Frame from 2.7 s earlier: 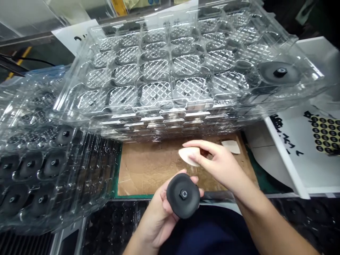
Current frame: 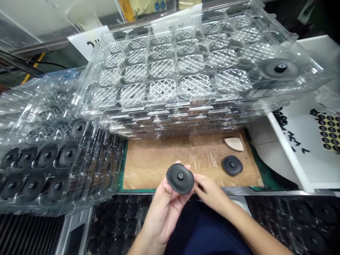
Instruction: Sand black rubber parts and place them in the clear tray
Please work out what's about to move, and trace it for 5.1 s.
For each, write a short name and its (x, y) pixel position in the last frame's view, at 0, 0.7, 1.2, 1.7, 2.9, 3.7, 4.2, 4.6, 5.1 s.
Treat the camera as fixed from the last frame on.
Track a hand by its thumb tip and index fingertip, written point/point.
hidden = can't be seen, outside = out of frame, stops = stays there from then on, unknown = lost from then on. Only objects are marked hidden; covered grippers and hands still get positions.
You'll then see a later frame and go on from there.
black rubber disc: (180, 178) (191, 189) (182, 183) (176, 177) (183, 189) (184, 194) (178, 196) (167, 189) (173, 189)
white wedge-shaped sanding sponge: hidden (179, 168) (171, 161) (197, 163) (178, 164) (178, 178) (179, 177) stops
left hand: (168, 179)/(178, 163) (193, 192)/(190, 185) (177, 188)/(180, 173) (171, 184)/(170, 161) (175, 201)/(183, 174) (182, 182)/(184, 165) (170, 212)/(175, 178) (156, 206)/(164, 165) (166, 204)/(170, 168)
right hand: (192, 177)/(187, 176) (189, 181)/(172, 180) (184, 166)/(171, 162) (193, 166)/(185, 159) (191, 168)/(177, 169) (186, 180)/(170, 185) (188, 183)/(163, 190) (188, 175)/(182, 176) (185, 181)/(164, 180)

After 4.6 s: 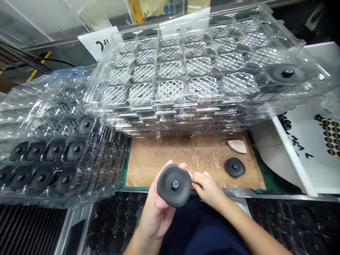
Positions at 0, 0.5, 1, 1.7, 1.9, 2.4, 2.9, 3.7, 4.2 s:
black rubber disc: (174, 186) (179, 187) (177, 182) (175, 175) (179, 177) (176, 186) (175, 191) (180, 200) (180, 207)
white wedge-shaped sanding sponge: (187, 174) (188, 173) (193, 176) (197, 178) (198, 169) (183, 201) (190, 153) (183, 180) hidden
left hand: (164, 201)/(170, 163) (173, 200)/(176, 167) unknown
right hand: (191, 174)/(185, 175) (193, 178)/(171, 177) (183, 187)/(162, 186) (200, 176)/(193, 171) (202, 173)/(191, 158) (189, 196)/(174, 193) (195, 157)/(182, 155) (184, 181)/(170, 184) (181, 198)/(161, 199)

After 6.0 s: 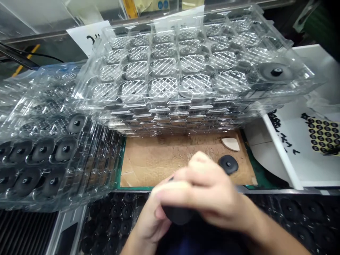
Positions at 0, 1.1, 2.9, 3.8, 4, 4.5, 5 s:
black rubber disc: (178, 209) (181, 201) (172, 219) (171, 189) (175, 190) (178, 202) (184, 205)
left hand: (167, 201)/(180, 172) (171, 192)/(179, 172) (162, 204)/(179, 181) (167, 208)/(154, 164) (185, 204)/(151, 174) (188, 228)/(166, 161) (193, 235)/(174, 166)
right hand: (180, 196)/(159, 200) (180, 182)/(163, 188) (174, 189)/(156, 195) (195, 165)/(188, 165) (194, 174)/(189, 172) (188, 210)/(184, 205) (194, 214)/(194, 205)

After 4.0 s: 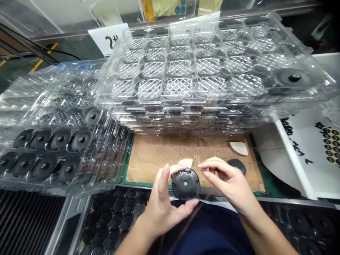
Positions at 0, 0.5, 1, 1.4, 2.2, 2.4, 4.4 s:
black rubber disc: (185, 184) (188, 196) (194, 199) (209, 194) (251, 200) (244, 198) hidden
left hand: (193, 200)/(165, 166) (198, 221)/(176, 157) (202, 228)/(184, 162) (216, 222)/(196, 161) (269, 234)/(239, 162) (265, 237)/(240, 181) (169, 150)/(170, 145)
right hand: (203, 171)/(198, 170) (198, 204)/(195, 199) (204, 209)/(203, 201) (223, 194)/(223, 189) (268, 217)/(265, 207) (264, 212)/(258, 204) outside

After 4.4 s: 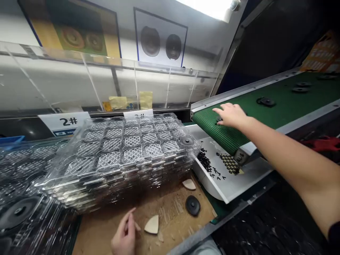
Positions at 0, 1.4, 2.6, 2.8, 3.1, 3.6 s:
black rubber disc: (229, 120) (287, 138) hidden hidden hidden hidden
white wedge-shaped sanding sponge: (152, 225) (152, 225) (153, 228) (153, 229) (148, 230) (144, 229)
black rubber disc: hidden outside (133, 248) (120, 247) (123, 246) (136, 247)
right hand: (214, 120)/(213, 115) outside (144, 248)/(141, 222) (152, 227)/(151, 219) (146, 228)/(144, 231) (148, 232)/(136, 237)

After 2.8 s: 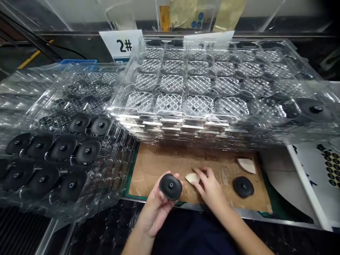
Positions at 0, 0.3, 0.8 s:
white wedge-shaped sanding sponge: (192, 178) (189, 178) (197, 191)
black rubber disc: (171, 187) (174, 190) (189, 203)
left hand: (163, 191)/(169, 174) (166, 194)/(171, 173) (189, 215)/(183, 182)
right hand: (194, 180)/(192, 171) (190, 179)/(187, 179) (212, 209)/(197, 205)

